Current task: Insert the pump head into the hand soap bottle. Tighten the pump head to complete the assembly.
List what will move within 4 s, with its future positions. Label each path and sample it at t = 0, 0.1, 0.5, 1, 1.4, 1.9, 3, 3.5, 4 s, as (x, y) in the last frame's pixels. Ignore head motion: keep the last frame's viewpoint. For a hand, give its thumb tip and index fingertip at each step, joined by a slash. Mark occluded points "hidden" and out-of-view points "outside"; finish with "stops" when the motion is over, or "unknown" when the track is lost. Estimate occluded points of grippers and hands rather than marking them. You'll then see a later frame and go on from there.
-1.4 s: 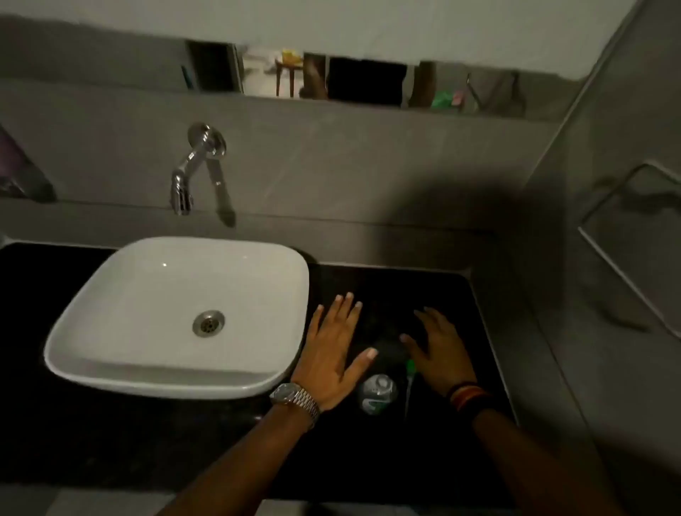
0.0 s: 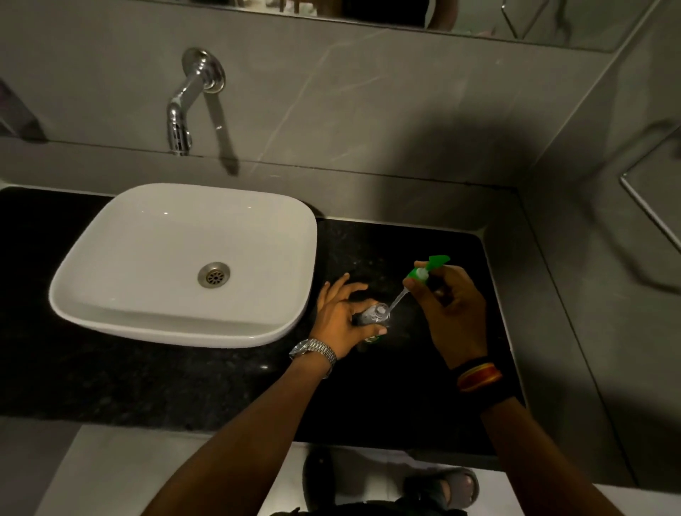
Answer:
green pump head with tube: (420, 275) (418, 270) (395, 293) (387, 304) (387, 304) (384, 303) (387, 307) stops
right hand: (409, 280)/(415, 272) (406, 276)/(414, 266) (382, 306)/(392, 294) (369, 311)/(392, 308) (375, 313)/(390, 305) (373, 314)/(389, 302) (375, 315)/(390, 299) (383, 318)/(383, 304) (391, 311)/(377, 293)

